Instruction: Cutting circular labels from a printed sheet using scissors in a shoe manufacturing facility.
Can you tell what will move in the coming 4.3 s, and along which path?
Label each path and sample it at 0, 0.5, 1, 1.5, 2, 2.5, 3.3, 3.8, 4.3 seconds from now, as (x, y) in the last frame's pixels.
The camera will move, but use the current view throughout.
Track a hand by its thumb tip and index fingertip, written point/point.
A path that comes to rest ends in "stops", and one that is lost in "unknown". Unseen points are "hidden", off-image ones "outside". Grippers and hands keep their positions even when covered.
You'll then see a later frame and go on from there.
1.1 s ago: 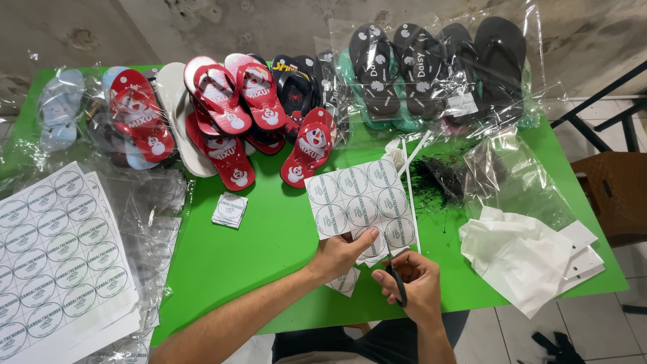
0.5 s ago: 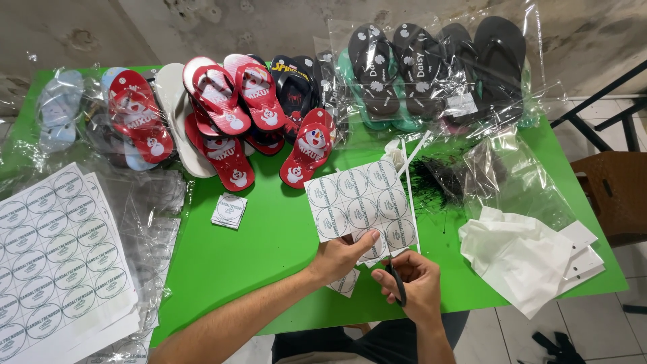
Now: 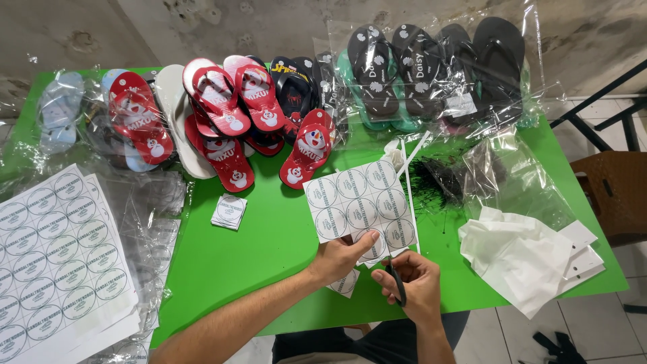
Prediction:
printed sheet of circular labels: (362, 212) (361, 213) (362, 213) (364, 216) (365, 217) (366, 216) (367, 216) (363, 215) (389, 225)
black-handled scissors: (393, 270) (394, 270) (393, 271) (395, 272) (396, 273) (395, 271) (395, 271) (412, 266) (454, 250)
left hand: (375, 233)/(380, 230) (375, 233)/(380, 227) (376, 234)/(381, 232) (378, 238)/(383, 227) (379, 239)/(383, 227) (379, 237)/(383, 227) (379, 238)/(383, 232) (379, 237)/(384, 243) (383, 293)/(386, 267)
right hand: (374, 274)/(386, 270) (375, 274)/(385, 269) (375, 273)/(387, 270) (376, 273)/(389, 269) (376, 274)/(389, 268) (376, 273)/(388, 267) (376, 273)/(389, 266) (391, 271)/(401, 264) (426, 251)/(444, 237)

